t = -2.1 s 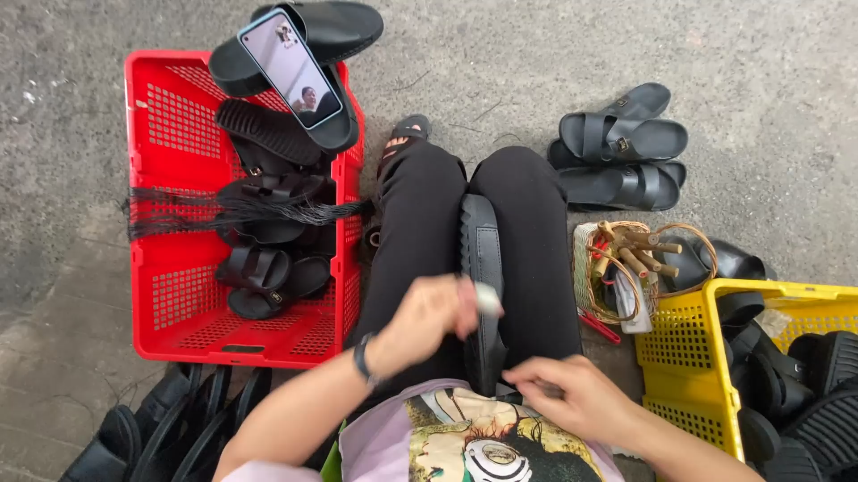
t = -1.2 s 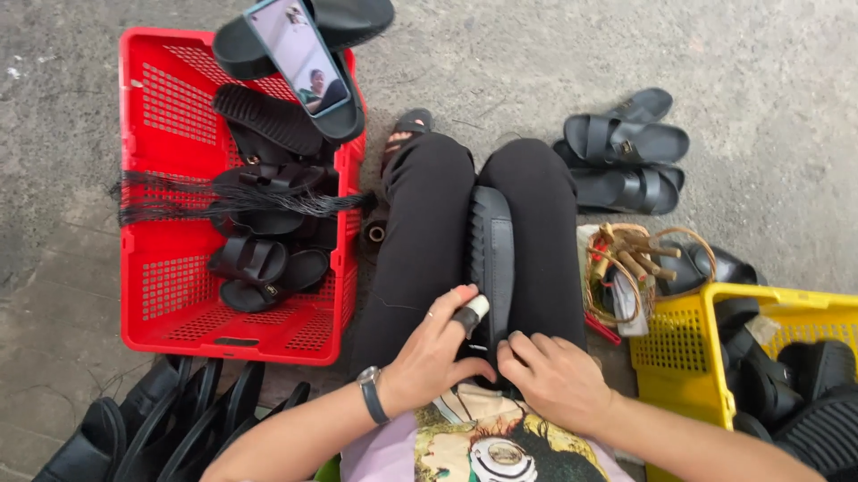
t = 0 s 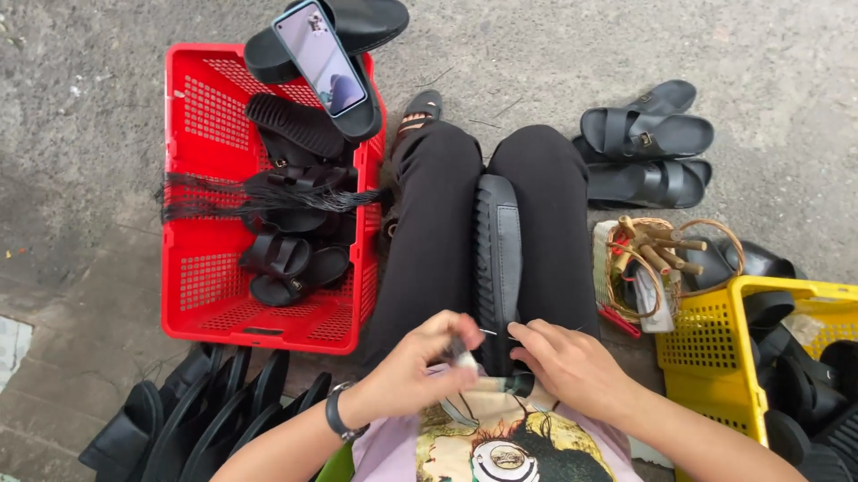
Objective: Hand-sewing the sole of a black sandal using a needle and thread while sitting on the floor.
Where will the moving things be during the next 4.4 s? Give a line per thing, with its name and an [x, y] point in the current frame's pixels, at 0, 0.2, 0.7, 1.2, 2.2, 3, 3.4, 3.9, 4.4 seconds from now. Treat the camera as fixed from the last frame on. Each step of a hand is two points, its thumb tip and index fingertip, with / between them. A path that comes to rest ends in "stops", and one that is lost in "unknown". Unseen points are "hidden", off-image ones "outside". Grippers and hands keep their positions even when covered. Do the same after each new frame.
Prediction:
wooden-handled sewing awl: [516, 341] [515, 340] [580, 352] [565, 347] [534, 335] [521, 335] [513, 329] [509, 329] [541, 349]
black sewing thread: [463, 391] [463, 383] [533, 347] [557, 340] hidden [464, 368] [465, 375] [464, 374] [415, 324]
left hand: [474, 370]/[477, 361] [477, 348]/[481, 338] [513, 349]/[503, 347] [500, 374]/[446, 360] [495, 346]/[471, 296] [476, 340]/[484, 333] [483, 364]/[438, 355] [486, 335]/[472, 316] [499, 338]/[472, 360]
right hand: [517, 354]/[514, 327] [513, 351]/[513, 329] [607, 385]/[546, 357] [700, 330]/[696, 324] [551, 344]/[510, 321] [518, 347]/[514, 319] [516, 345]/[510, 325] [510, 346]/[508, 319] [552, 358]/[536, 344]

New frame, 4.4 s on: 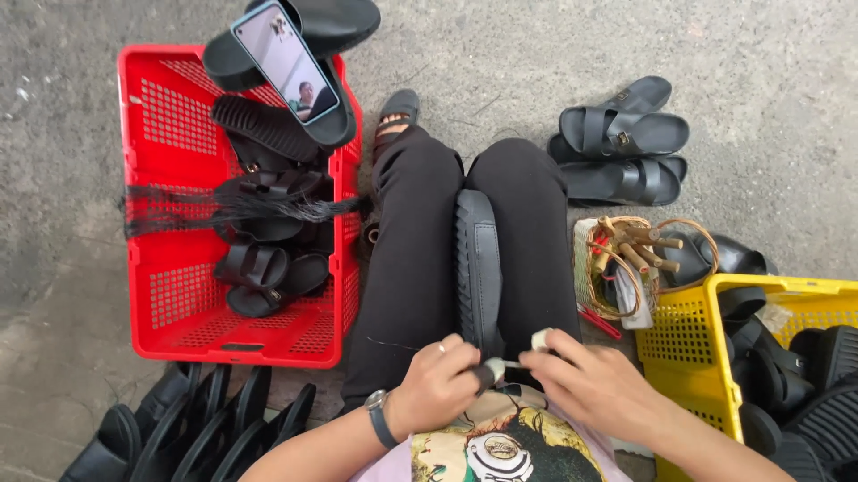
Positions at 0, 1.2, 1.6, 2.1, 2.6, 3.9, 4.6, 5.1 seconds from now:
wooden-handled sewing awl: [531, 366] [522, 344] [518, 341] [502, 339] [552, 341] [531, 355] [511, 332] [509, 338]
black sewing thread: [402, 347] [435, 302] [442, 342] [451, 393] [513, 339] [473, 313] [456, 357] [444, 388]
left hand: [489, 360]/[462, 383] [395, 246]/[383, 243] [484, 359]/[445, 323] [470, 381]/[461, 380] [497, 359]/[487, 319] [437, 238]/[456, 257] [480, 344]/[457, 293] [457, 343]/[465, 334]
right hand: [542, 374]/[526, 360] [535, 346]/[499, 327] [540, 353]/[497, 329] [505, 360]/[498, 331] [580, 363]/[533, 331] [506, 354]/[497, 341] [529, 345]/[493, 326] [502, 349]/[499, 324]

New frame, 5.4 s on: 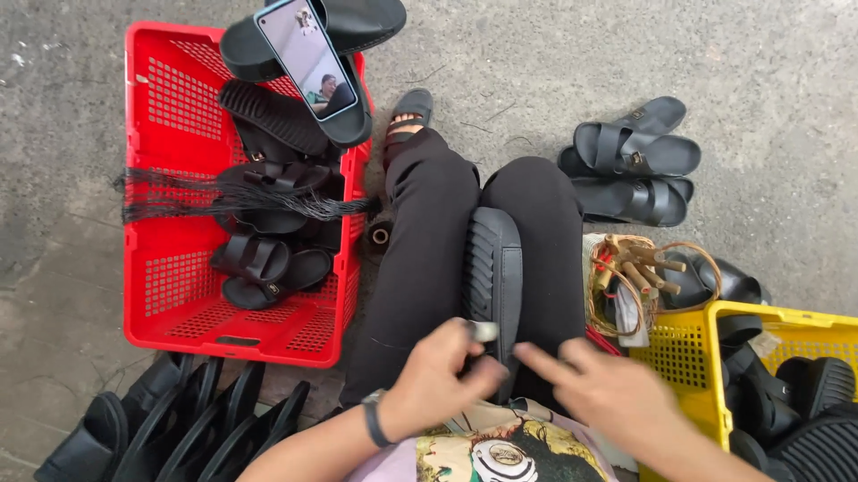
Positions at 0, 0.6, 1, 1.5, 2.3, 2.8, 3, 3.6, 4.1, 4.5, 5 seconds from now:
wooden-handled sewing awl: [552, 359] [553, 371] [553, 380] [553, 391] [533, 350] [508, 346] [518, 345] [562, 348] [563, 367] [564, 383] [540, 346]
black sewing thread: [507, 353] [550, 374] [401, 347] [517, 375] [492, 368] [475, 363] [468, 361] [519, 345] [558, 376] [509, 361] [461, 303]
left hand: [491, 364]/[480, 345] [506, 388]/[469, 393] [501, 394]/[470, 389] [474, 339]/[495, 349] [493, 365]/[464, 324] [495, 362]/[469, 310] [488, 369]/[455, 362] [500, 357]/[478, 347] [507, 384]/[475, 384] [474, 339]/[487, 355] [420, 244]/[403, 244]
right hand: [569, 380]/[525, 349] [654, 352]/[650, 339] [633, 373]/[613, 368] [539, 386]/[524, 378] [550, 354]/[513, 335] [530, 358]/[507, 340] [522, 361]/[517, 340] [579, 369]/[535, 343] [647, 409]/[643, 376] [538, 377]/[526, 368] [544, 350]/[517, 327]

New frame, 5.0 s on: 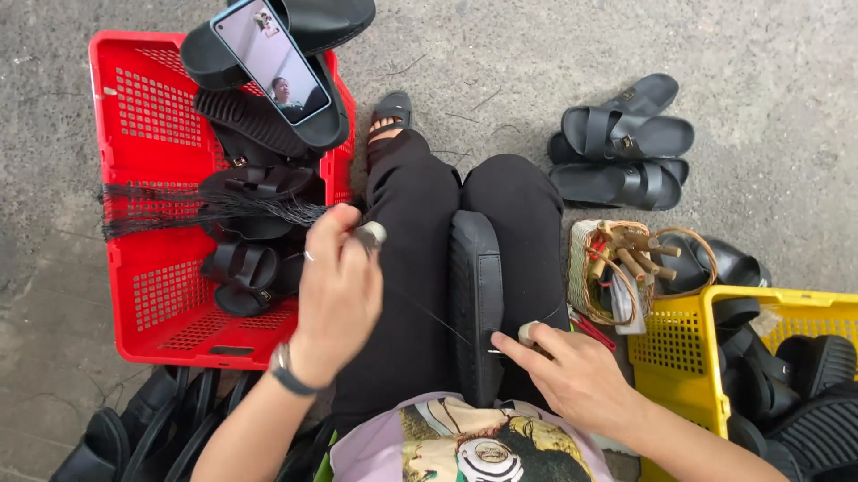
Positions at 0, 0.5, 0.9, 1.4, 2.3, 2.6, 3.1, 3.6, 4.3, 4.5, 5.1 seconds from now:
wooden-handled sewing awl: [523, 355] [517, 350] [493, 342] [498, 348] [528, 374] [539, 383] [542, 349] [539, 407] [533, 377] [531, 370] [527, 351]
black sewing thread: [436, 319] [442, 338] [447, 351] [453, 367] [521, 354] [491, 367] [453, 314] [378, 310] stops
left hand: [392, 259]/[374, 261] [475, 369]/[452, 308] [477, 371]/[448, 304] [457, 355]/[450, 338] [482, 396]/[445, 390] [474, 374]/[454, 377] [423, 239]/[449, 262] [463, 448]/[485, 417] [509, 452]/[535, 415] [506, 471]/[554, 415] [472, 396]/[457, 316]
right hand: [528, 357]/[499, 336] [534, 356]/[494, 337] [506, 353]/[491, 336] [500, 362]/[495, 335] [684, 331]/[666, 334] [519, 381]/[505, 366] [513, 349]/[500, 344] [499, 415]/[485, 377] [518, 409]/[501, 398] [536, 399]/[531, 371] [532, 367]/[513, 332]

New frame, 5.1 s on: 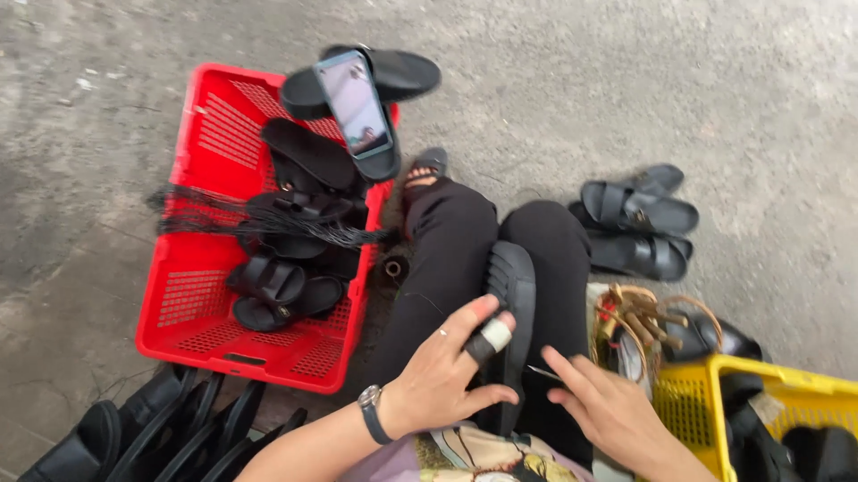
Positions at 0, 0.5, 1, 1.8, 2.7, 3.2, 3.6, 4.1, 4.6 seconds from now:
wooden-handled sewing awl: [554, 376] [552, 369] [530, 363] [542, 367] [552, 375] [541, 383] [552, 378] stops
black sewing thread: [426, 301] hidden hidden hidden [472, 406] [429, 355] [440, 350] [530, 372] [486, 303]
left hand: [512, 396]/[505, 319] [509, 395]/[493, 305] [509, 378]/[500, 302] [506, 384]/[498, 305] [501, 375]/[497, 345] [513, 386]/[494, 387] [540, 378]/[513, 383] [496, 390]/[462, 369] [468, 219]/[491, 238]
right hand: [556, 394]/[542, 355] [554, 379]/[524, 353] [542, 375]/[522, 351] [562, 375]/[519, 353] [555, 384]/[521, 355] [556, 396]/[544, 378] [567, 389]/[559, 375] [551, 399]/[545, 345] [530, 367]/[520, 358]

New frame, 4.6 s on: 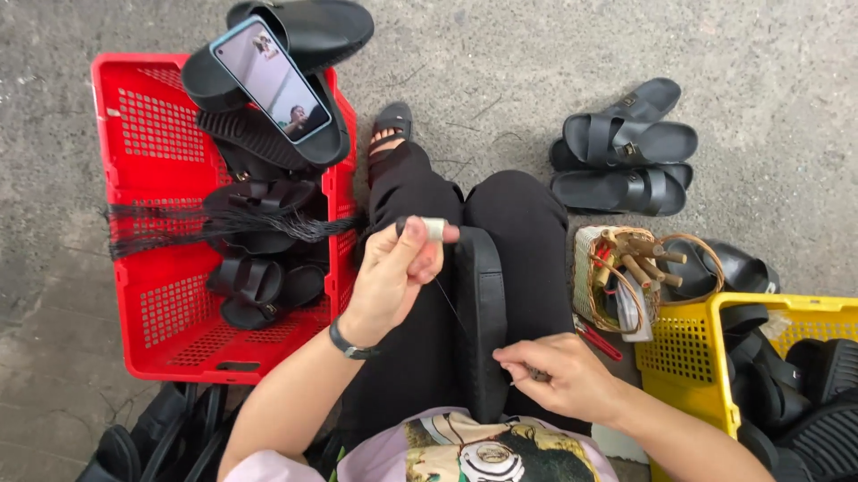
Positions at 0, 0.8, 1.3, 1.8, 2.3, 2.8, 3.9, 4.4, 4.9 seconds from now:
wooden-handled sewing awl: [534, 374] [521, 353] [504, 351] [530, 354] [532, 353] [529, 358] [535, 343] hidden hidden
black sewing thread: [450, 305] [388, 301] [439, 436] [451, 375] [448, 422] [388, 364] [377, 349] [524, 357] [530, 368]
left hand: [411, 220]/[445, 234] [481, 372]/[466, 292] [458, 389]/[470, 366] [461, 352]/[452, 323] [455, 361]/[453, 339] [471, 366]/[467, 358] [484, 374]/[459, 344] [485, 384]/[465, 386] [483, 385]/[453, 393]
right hand: [508, 363]/[496, 355] [539, 358]/[496, 340] [504, 362]/[499, 338] [534, 365]/[494, 341] [539, 360]/[499, 341] [550, 366]/[501, 341] [551, 368]/[510, 338] [573, 385]/[562, 376] [592, 384]/[589, 367]

